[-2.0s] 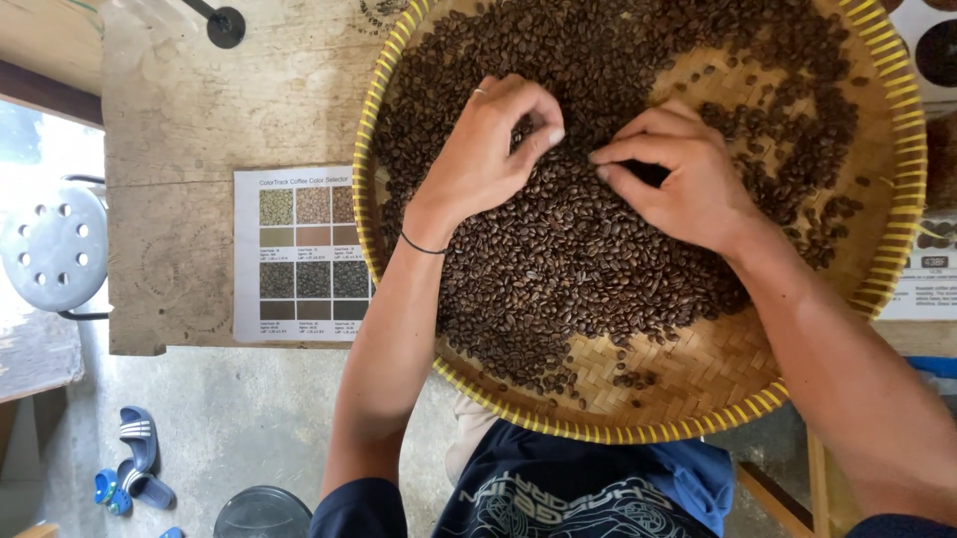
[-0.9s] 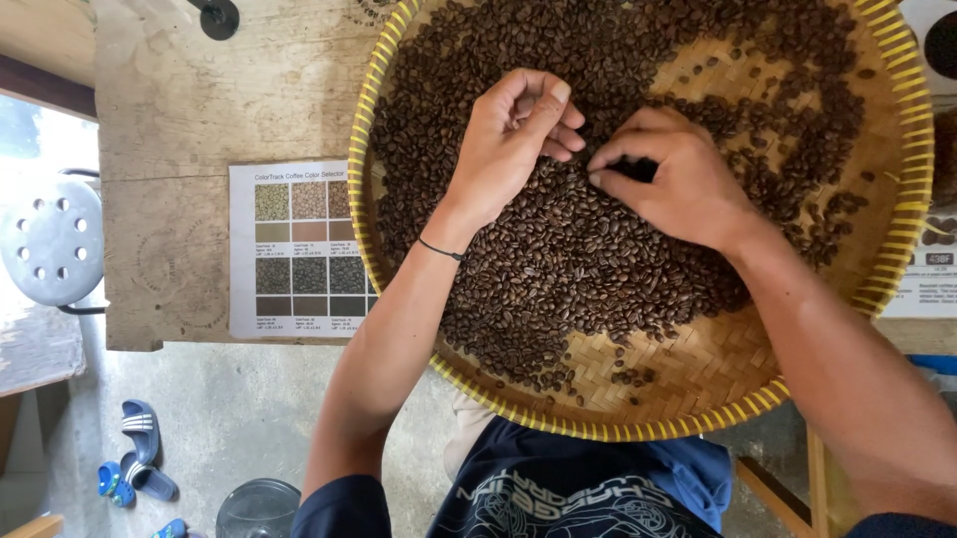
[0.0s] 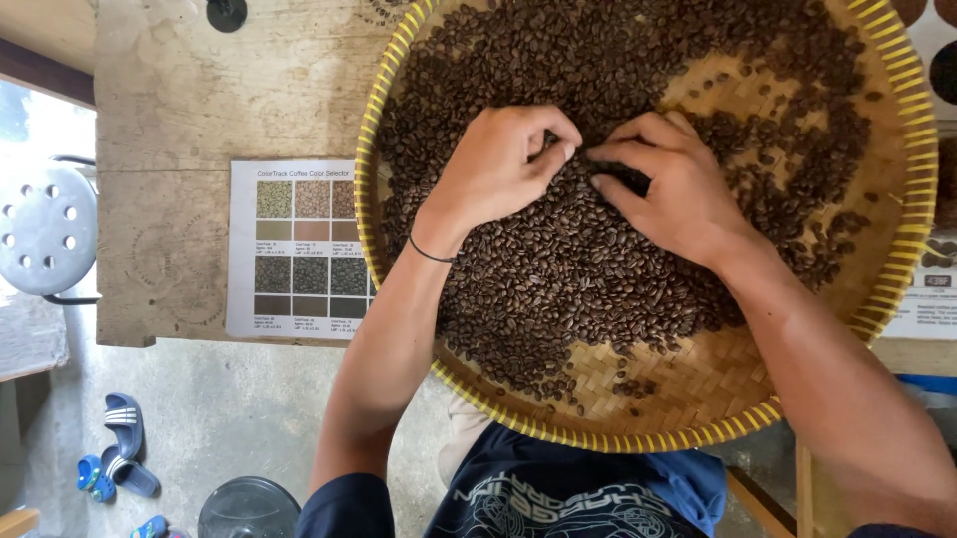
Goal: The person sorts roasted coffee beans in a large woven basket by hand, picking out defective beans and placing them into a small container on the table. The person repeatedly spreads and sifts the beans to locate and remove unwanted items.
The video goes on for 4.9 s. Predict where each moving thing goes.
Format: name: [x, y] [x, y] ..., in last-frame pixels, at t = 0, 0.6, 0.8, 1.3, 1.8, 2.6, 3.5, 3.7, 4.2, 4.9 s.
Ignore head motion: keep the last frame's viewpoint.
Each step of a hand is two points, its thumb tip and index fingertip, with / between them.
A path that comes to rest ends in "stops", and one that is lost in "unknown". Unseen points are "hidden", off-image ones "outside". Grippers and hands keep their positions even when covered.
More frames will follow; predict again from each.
left hand: [569, 148]/[579, 150] [566, 167]/[578, 165] [566, 134]/[564, 148] [546, 109]/[568, 116] [533, 106]/[562, 113] [496, 201]/[494, 200] [502, 139]/[504, 150] [545, 106]/[537, 134] [514, 67]/[504, 122] [486, 60]/[476, 123]
right hand: [601, 178]/[592, 150] [619, 171]/[609, 164] [630, 173]/[608, 165] [608, 216]/[596, 198] [608, 212]/[598, 201] [618, 180]/[607, 168] [612, 166]/[606, 156] [602, 148]/[602, 142] [536, 157]/[530, 139] [519, 191]/[513, 182]

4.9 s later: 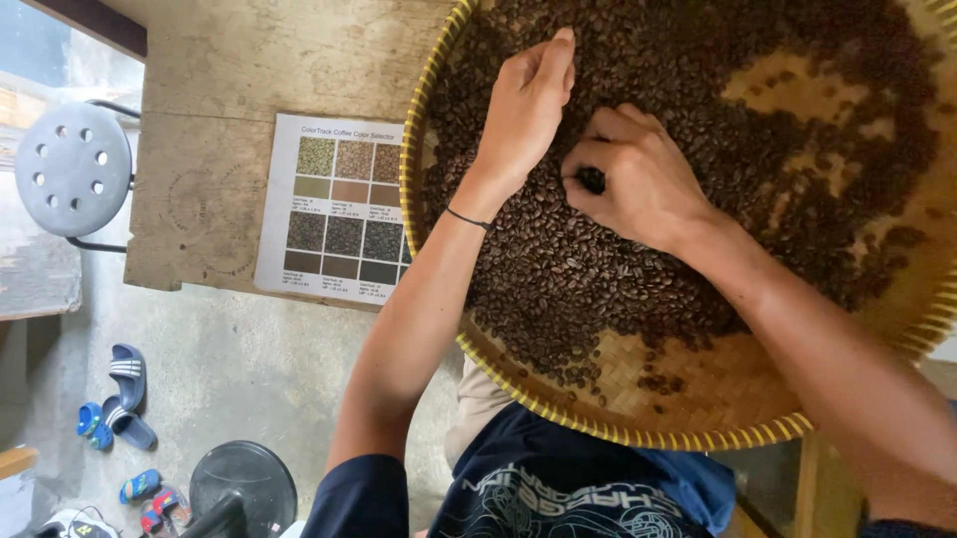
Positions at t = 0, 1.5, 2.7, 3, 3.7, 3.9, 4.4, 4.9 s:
left hand: [568, 40]/[546, 104] [576, 53]/[570, 103] [553, 71]/[570, 72] [555, 71]/[570, 73] [668, 29]/[724, 54] [741, 64]/[776, 54] [712, 99]/[729, 49] [666, 158]/[685, 104]
right hand: [571, 180]/[567, 171] [642, 144]/[630, 125] [750, 84]/[733, 58] [762, 84]/[742, 61] [768, 77]/[715, 84] [789, 81]/[741, 80] outside outside

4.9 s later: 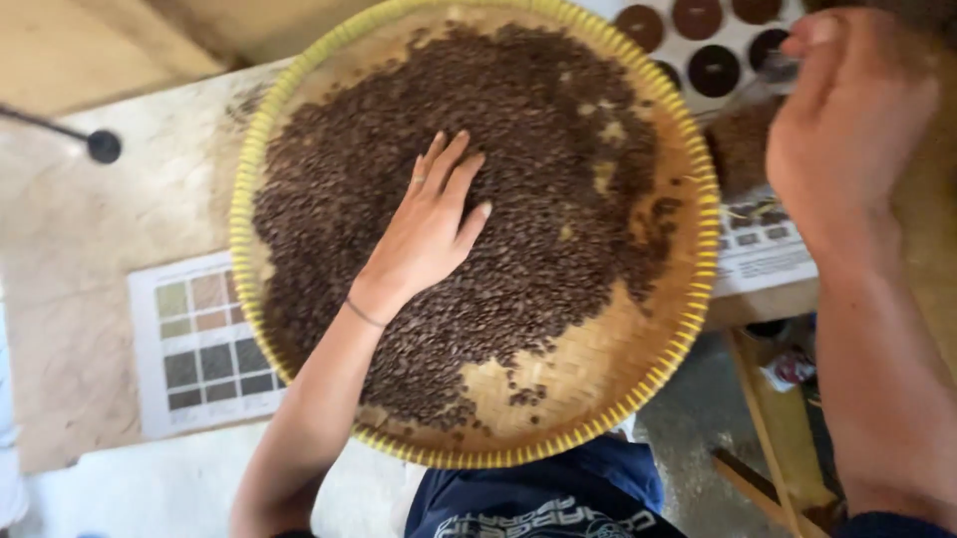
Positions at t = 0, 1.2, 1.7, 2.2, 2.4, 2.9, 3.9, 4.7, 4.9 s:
left hand: [486, 204]/[484, 157] [426, 178]/[435, 147] [441, 194]/[450, 193] [443, 191]/[454, 192] [463, 207]/[473, 208] [457, 206]/[473, 211] [483, 229]/[480, 228] [453, 202]/[455, 211] [444, 233]/[453, 238]
right hand: [817, 36]/[790, 46] [480, 243]/[453, 218] [496, 199]/[483, 187] [504, 189]/[495, 182] [512, 216]/[500, 211] [504, 220]/[500, 216] [506, 205]/[499, 205] [491, 224]/[479, 220] [490, 221]/[480, 212]

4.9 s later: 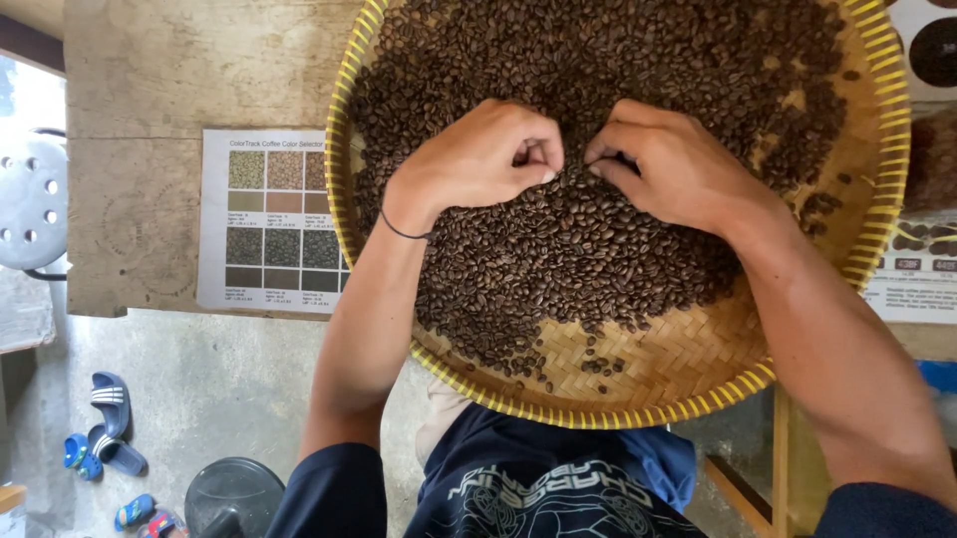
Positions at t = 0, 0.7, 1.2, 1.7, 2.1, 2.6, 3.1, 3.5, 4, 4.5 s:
small handful of defective coffee beans: hidden hidden hidden hidden [542, 147] [556, 144] [572, 140] [570, 147] [567, 155] hidden
left hand: [546, 173]/[555, 181] [537, 174]/[546, 172] [553, 193]/[556, 189] [572, 124]/[586, 138] [559, 92]/[570, 126] [542, 69]/[558, 113] [574, 93]/[585, 138] [551, 74]/[577, 115] [587, 103]/[599, 149] [574, 91]/[594, 137]
right hand: [597, 172]/[587, 159] [588, 174]/[585, 169] [584, 188]/[584, 180] [602, 124]/[601, 118] [578, 156]/[574, 148] [584, 231]/[579, 224] [597, 161]/[594, 145] [585, 210]/[580, 203] [594, 159]/[580, 147] [606, 245]/[594, 237]

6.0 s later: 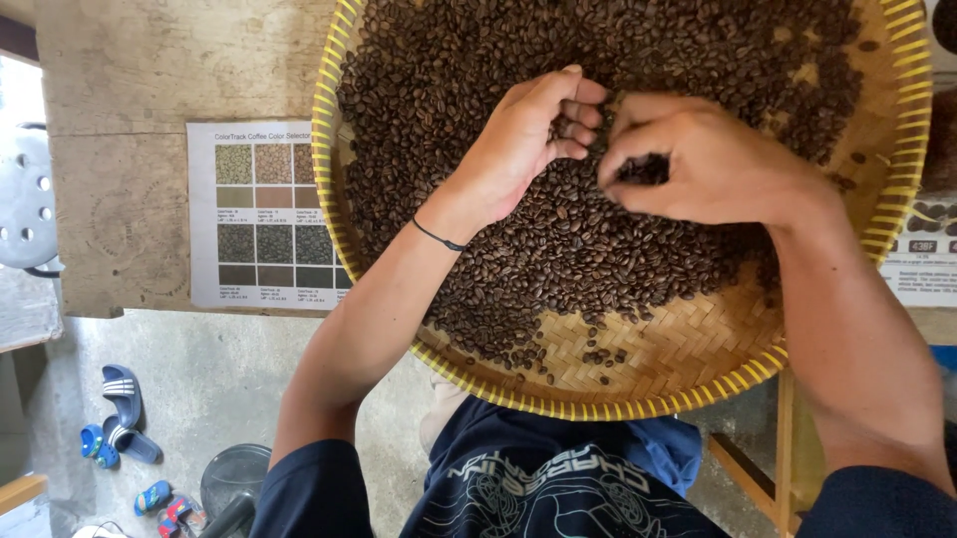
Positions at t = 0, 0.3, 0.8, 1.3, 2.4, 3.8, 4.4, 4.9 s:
small handful of defective coffee beans: [561, 127] [575, 144] [568, 139] [562, 134] [550, 116] [555, 134] hidden hidden
left hand: [577, 75]/[605, 100] [592, 84]/[615, 128] [574, 67]/[598, 111] [580, 73]/[608, 93] [566, 68]/[594, 93] [573, 59]/[607, 125] [510, 58]/[546, 69] [516, 62]/[549, 74]
right hand: [613, 193]/[601, 188] [603, 143]/[586, 130] [603, 229]/[587, 218] [605, 144]/[603, 137] [584, 197]/[582, 199] [591, 130]/[590, 117] [574, 179]/[572, 174] [550, 180]/[544, 171]

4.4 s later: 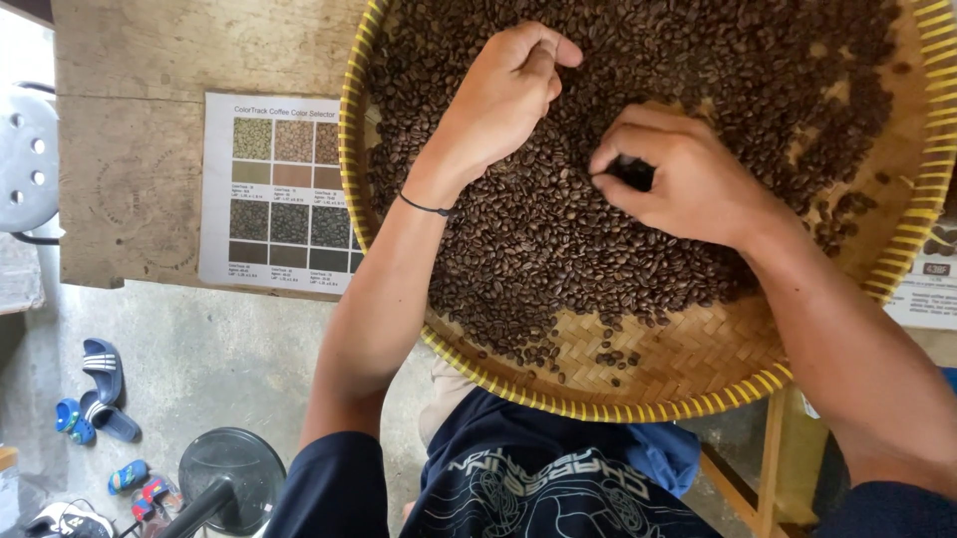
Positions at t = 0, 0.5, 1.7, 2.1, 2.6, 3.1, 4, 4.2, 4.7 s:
left hand: [544, 50]/[577, 65] [550, 55]/[580, 70] [581, 40]/[553, 101] [614, 62]/[614, 152] [566, 15]/[535, 96] [580, 32]/[546, 104] [571, 22]/[547, 100] [574, 27]/[547, 103] [612, 60]/[596, 145]
right hand: [596, 178]/[595, 172] [571, 177]/[566, 167] [566, 204]/[560, 193] [614, 121]/[610, 110] [570, 188]/[561, 177] [567, 193]/[564, 180] [558, 203]/[553, 192] [556, 209]/[554, 195] [594, 128]/[591, 101]

